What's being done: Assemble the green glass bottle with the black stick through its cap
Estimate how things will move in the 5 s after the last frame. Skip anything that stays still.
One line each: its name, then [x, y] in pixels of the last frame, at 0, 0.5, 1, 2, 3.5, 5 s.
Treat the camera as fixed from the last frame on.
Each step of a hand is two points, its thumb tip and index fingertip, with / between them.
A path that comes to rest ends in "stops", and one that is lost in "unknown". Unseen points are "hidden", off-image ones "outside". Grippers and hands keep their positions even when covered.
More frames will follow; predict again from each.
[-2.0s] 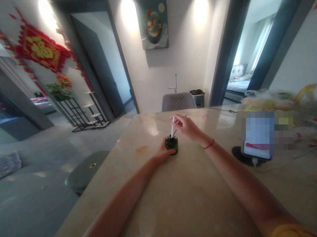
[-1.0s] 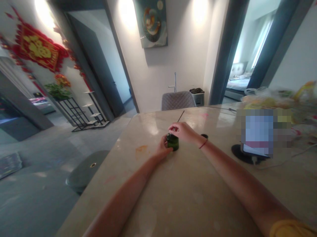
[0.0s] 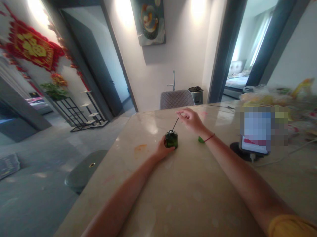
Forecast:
green glass bottle: [171, 140] [172, 140] [172, 141] [160, 116] [163, 116] [163, 116]
black stick with white wick: [176, 122] [143, 69] stops
left hand: [176, 149]/[171, 136] [174, 149]/[171, 134] [165, 140]/[165, 131] [155, 122]/[160, 122] [162, 125]/[165, 120] [156, 119]/[162, 119]
right hand: [178, 115]/[176, 115] [189, 108]/[186, 108] [173, 143]/[171, 132] [157, 118]/[160, 105] [162, 125]/[162, 112] [167, 116]/[160, 107]

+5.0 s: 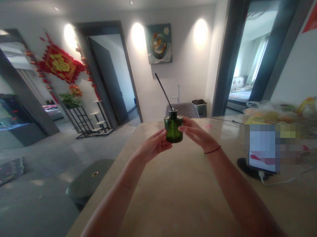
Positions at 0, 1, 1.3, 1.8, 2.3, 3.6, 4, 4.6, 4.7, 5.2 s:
green glass bottle: [173, 128] [174, 128] [174, 128] [173, 134] [173, 144] [174, 145] [172, 139] stops
left hand: [167, 131]/[172, 131] [165, 130]/[171, 129] [166, 131]/[171, 129] [167, 137]/[170, 136] [167, 148]/[168, 144] [167, 153]/[169, 152] [167, 154]/[170, 152] [167, 155]/[169, 152] [167, 154]/[169, 152] [166, 156]/[170, 143]
right hand: [178, 129]/[171, 121] [179, 129]/[175, 117] [177, 130]/[175, 116] [175, 143]/[172, 127] [173, 152]/[171, 139] [174, 154]/[175, 143] [172, 147]/[173, 138] [173, 147]/[176, 136] [175, 149]/[178, 137] [193, 157]/[182, 148]

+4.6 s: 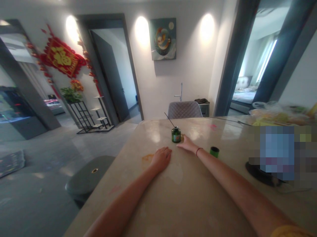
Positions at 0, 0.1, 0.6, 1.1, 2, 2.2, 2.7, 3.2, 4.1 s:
black stick with white wick: [170, 120] [170, 120] [170, 120] [170, 120] [176, 115] [186, 110] [190, 150] [195, 157] [195, 157]
shiny green cap: [214, 152] [214, 152] [214, 152] [214, 152] [214, 152] [214, 152] [214, 152] [214, 152] [185, 121]
left hand: [170, 154]/[172, 152] [170, 154]/[172, 152] [169, 155]/[173, 142] [173, 154]/[171, 158] stops
right hand: [176, 146]/[179, 135] [178, 148]/[181, 136] [198, 157]/[186, 148] [185, 134]/[181, 132] [175, 119]/[175, 122] [183, 112]/[182, 113] [190, 150]/[189, 152] [196, 153]/[194, 154] [183, 117]/[183, 119]

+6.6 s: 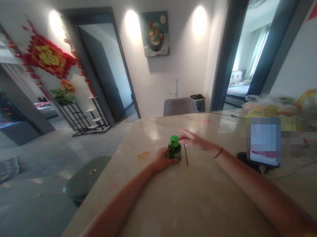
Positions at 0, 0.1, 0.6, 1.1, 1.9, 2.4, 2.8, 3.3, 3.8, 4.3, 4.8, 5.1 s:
green glass bottle: [175, 153] [175, 153] [175, 153] [175, 153] [173, 145] [173, 138] [173, 138] [173, 138] [173, 138] [173, 138] [174, 140] [176, 144]
black stick with white wick: [186, 154] [186, 154] [186, 154] [186, 154] [186, 154] [186, 150] [187, 145] [192, 147] stops
shiny green cap: [174, 140] [174, 140] [174, 140] [174, 140] [173, 129] [173, 129] [173, 129] [173, 129] [173, 129] [171, 126] [174, 127] [176, 131]
left hand: [177, 161]/[173, 149] [177, 161]/[173, 150] [177, 161]/[173, 150] [177, 161]/[173, 150] [169, 152]/[168, 151] [177, 156]/[176, 147] [170, 147]/[171, 152] [155, 138]/[156, 153] [157, 140]/[165, 144] [166, 148]/[159, 138] [166, 149]/[160, 140] [172, 150]/[163, 140]
right hand: [180, 141]/[176, 130] [181, 138]/[178, 129] [178, 144]/[173, 133] [172, 147]/[172, 140] [175, 150]/[175, 135] [185, 146]/[184, 146] [183, 148]/[183, 145] [199, 126]/[204, 141] [197, 129]/[201, 143] [170, 130]/[171, 120] [171, 133]/[171, 125] [171, 138]/[173, 131]

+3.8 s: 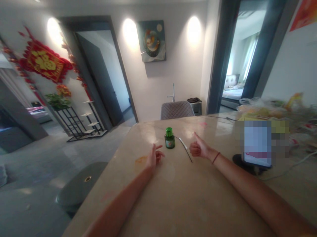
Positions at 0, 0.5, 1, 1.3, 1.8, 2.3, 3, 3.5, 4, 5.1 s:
green glass bottle: [170, 142] [170, 142] [171, 144] [173, 148] [167, 151] [166, 153] [168, 152] stops
shiny green cap: [169, 132] [168, 131] [171, 132] [172, 135] [167, 140] [165, 143] [169, 143] stops
left hand: [155, 144]/[163, 149] [164, 152]/[157, 142] [163, 153]/[158, 144] [170, 154]/[160, 144] [176, 153]/[163, 144] [174, 154]/[167, 149] [175, 154]/[168, 150] stops
right hand: [194, 133]/[198, 146] [168, 134]/[169, 124] [169, 137]/[168, 129] [168, 142]/[170, 135] [164, 147]/[167, 140] [160, 149]/[165, 141] [166, 146]/[166, 145] [166, 138]/[171, 141] [170, 147]/[171, 137] [169, 146]/[170, 141]

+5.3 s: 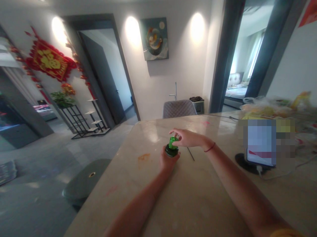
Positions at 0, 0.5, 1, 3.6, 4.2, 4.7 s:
shiny green cap: [173, 142] [173, 141] [174, 137] [204, 140] stops
right hand: [173, 144]/[169, 135] [172, 143]/[172, 137] [176, 143]/[172, 137] [198, 142]/[195, 130] [172, 155]/[171, 147] [175, 150]/[169, 142]

